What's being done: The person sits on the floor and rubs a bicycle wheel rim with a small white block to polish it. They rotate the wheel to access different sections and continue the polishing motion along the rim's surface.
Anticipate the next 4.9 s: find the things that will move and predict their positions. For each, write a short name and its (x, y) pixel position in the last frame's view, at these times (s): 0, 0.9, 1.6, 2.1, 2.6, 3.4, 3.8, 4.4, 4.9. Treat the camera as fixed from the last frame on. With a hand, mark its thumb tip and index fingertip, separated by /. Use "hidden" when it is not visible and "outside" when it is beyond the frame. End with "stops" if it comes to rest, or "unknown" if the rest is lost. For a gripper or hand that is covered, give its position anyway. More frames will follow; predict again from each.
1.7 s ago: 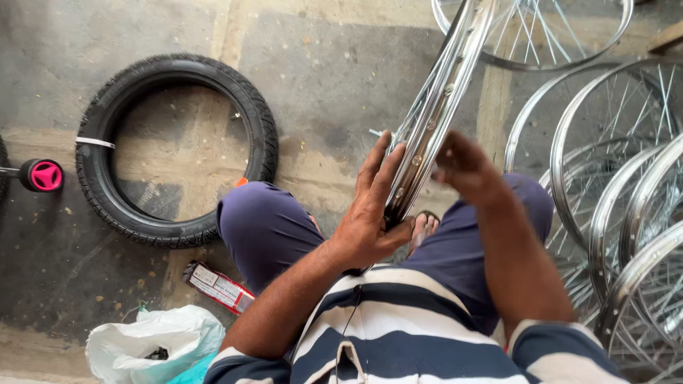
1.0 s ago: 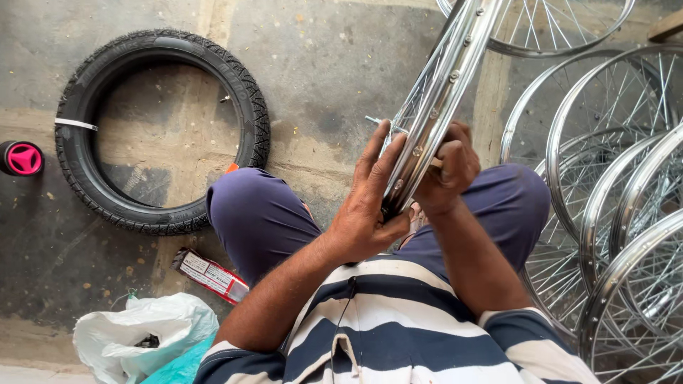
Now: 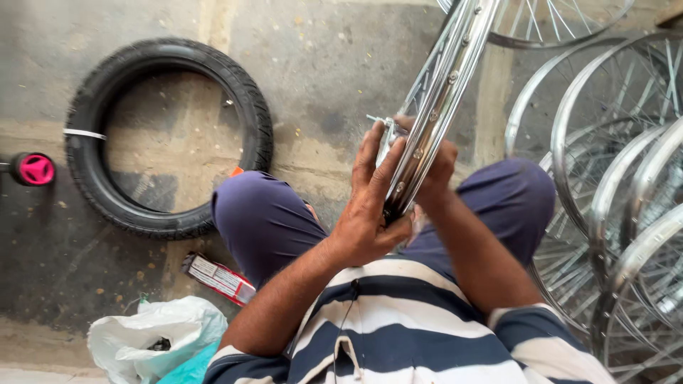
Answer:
chrome spoked bicycle wheel: (433, 105) (426, 107) (415, 116) (417, 123) (419, 125) (424, 132) (426, 133) (437, 136) (435, 139)
left hand: (406, 217)/(398, 143) (407, 201)/(391, 119) (391, 203)/(377, 136) (392, 151)/(411, 147) (398, 163)/(413, 160) (390, 163)/(416, 158) (401, 168)/(420, 171) (408, 167)/(425, 172) (407, 170)/(428, 175)
right hand: (402, 141)/(409, 114) (426, 160)/(435, 143) (404, 177)/(404, 141) (409, 171)/(412, 152) (406, 166)/(417, 147) (414, 187)/(411, 157) (422, 204)/(413, 168) (423, 201)/(416, 168) (428, 211)/(423, 167)

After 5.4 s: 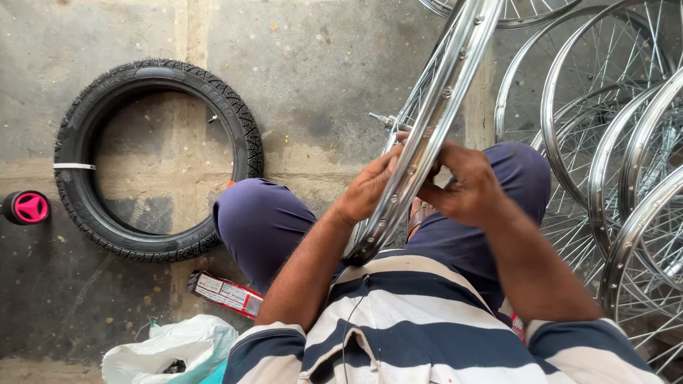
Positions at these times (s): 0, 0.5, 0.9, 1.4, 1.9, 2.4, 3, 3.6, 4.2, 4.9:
chrome spoked bicycle wheel: (429, 119) (429, 119) (431, 114) (426, 94) (430, 96) (432, 100) (438, 93) (436, 93) (424, 100) (429, 95)
left hand: (395, 158)/(418, 154) (388, 160)/(412, 151) (365, 129)/(381, 106) (412, 175)/(418, 114) (413, 186)/(381, 119) (435, 209)/(382, 118) (433, 209)/(372, 121) (425, 198)/(399, 115) (418, 199)/(395, 116) (432, 203)/(398, 122)
right hand: (408, 185)/(406, 147) (413, 175)/(414, 153) (400, 164)/(408, 148) (419, 145)/(427, 121) (409, 137)/(412, 116) (411, 146)/(429, 119) (403, 139)/(422, 140) (421, 135)/(432, 119) (431, 156)/(413, 132) (433, 155)/(414, 137)

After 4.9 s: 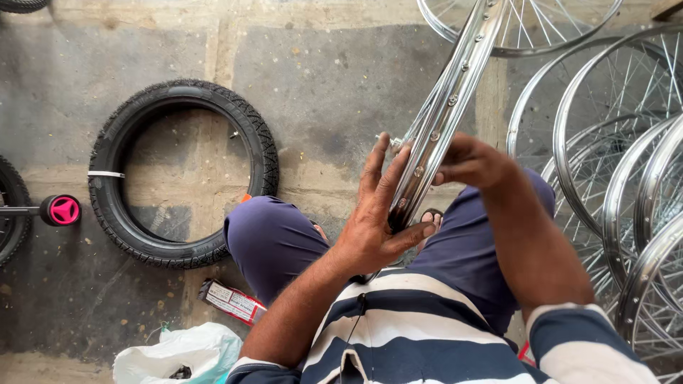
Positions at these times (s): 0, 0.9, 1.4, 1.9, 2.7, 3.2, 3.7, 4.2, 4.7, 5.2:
chrome spoked bicycle wheel: (435, 126) (431, 119) (424, 134) (444, 117) (441, 127) (439, 135) (434, 136) stops
left hand: (435, 230)/(403, 150) (428, 231)/(396, 153) (433, 177)/(410, 87) (418, 221)/(402, 147) (408, 154)/(429, 153) (411, 160)/(430, 157) (413, 163)/(435, 170) (402, 175)/(425, 163) (407, 164)/(422, 155) (403, 159)/(433, 169)
right hand: (439, 182)/(421, 164) (430, 179)/(412, 164) (429, 164)/(417, 144) (447, 158)/(438, 140) (412, 155)/(427, 150) (414, 171)/(423, 153) (428, 198)/(419, 160) (405, 185)/(417, 160) (410, 170)/(430, 172) (420, 197)/(410, 161)

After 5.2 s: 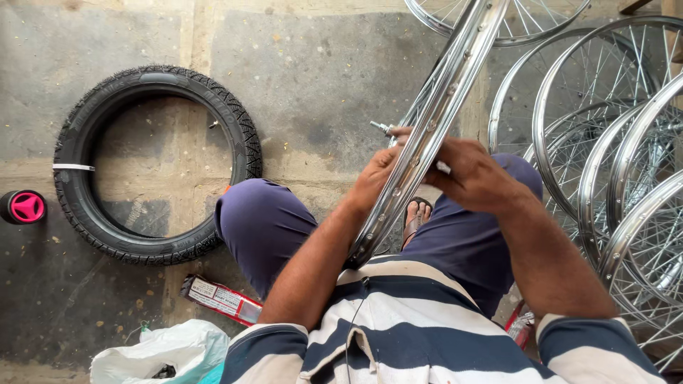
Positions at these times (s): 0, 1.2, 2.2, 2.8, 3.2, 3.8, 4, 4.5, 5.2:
chrome spoked bicycle wheel: (430, 123) (418, 122) (421, 107) (422, 101) (420, 105) (424, 97) (425, 97) (431, 94) (436, 95)
left hand: (395, 142)/(423, 153) (379, 122)/(390, 114) (411, 191)/(383, 115) (429, 195)/(396, 119) (426, 196)/(392, 118) (422, 196)/(394, 118) (414, 198)/(393, 120) (427, 192)/(406, 110) (424, 201)/(402, 127)
right hand: (417, 178)/(407, 142) (397, 170)/(408, 150) (423, 138)/(418, 115) (404, 140)/(412, 118) (400, 141)/(400, 110) (407, 149)/(401, 115) (402, 143)/(410, 118) (443, 144)/(427, 117) (434, 153)/(419, 131)

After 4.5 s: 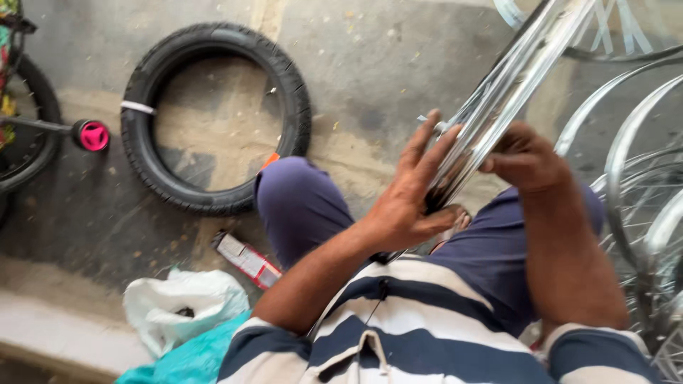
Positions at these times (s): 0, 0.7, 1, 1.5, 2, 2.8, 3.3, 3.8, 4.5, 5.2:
chrome spoked bicycle wheel: (482, 112) (487, 114) (478, 119) (470, 116) (470, 116) (478, 117) (476, 118) (469, 116) (471, 130) (498, 121)
left hand: (457, 213)/(452, 126) (453, 222)/(444, 143) (446, 221)/(438, 139) (443, 216)/(430, 134) (444, 217)/(435, 134) (439, 219)/(441, 139) (441, 219)/(437, 138) (426, 223)/(423, 150) (406, 159)/(430, 140) (456, 153)/(466, 141)
right hand: (484, 166)/(473, 135) (472, 173)/(461, 147) (440, 159)/(442, 142) (468, 176)/(458, 142) (458, 174)/(466, 141) (434, 153)/(438, 125) (446, 169)/(440, 147) (472, 158)/(470, 140) (456, 137)/(477, 131) (477, 145)/(502, 160)

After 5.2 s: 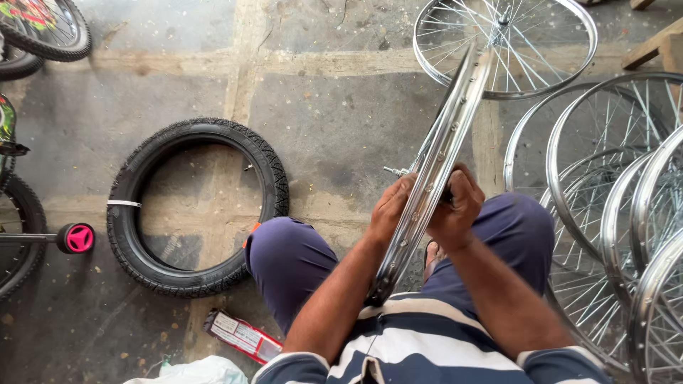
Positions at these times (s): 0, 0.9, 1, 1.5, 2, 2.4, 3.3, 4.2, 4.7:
chrome spoked bicycle wheel: (432, 165) (414, 179) (415, 180) (411, 177) (418, 179) (418, 176) (418, 173) (406, 169) (402, 180)
left hand: (409, 197)/(416, 186) (398, 196)/(419, 205) (394, 194)/(417, 199) (398, 215)/(410, 197) (391, 206)/(411, 201) (382, 196)/(416, 197) (387, 182)/(397, 177) (400, 238)/(373, 169) (403, 243)/(378, 178)
right hand: (416, 185)/(438, 194) (413, 226)/(403, 193) (408, 217)/(404, 191) (408, 222)/(400, 188) (401, 211)/(407, 197) (407, 218)/(404, 191) (405, 206)/(417, 196) (418, 185)/(406, 171) (408, 209)/(405, 191)

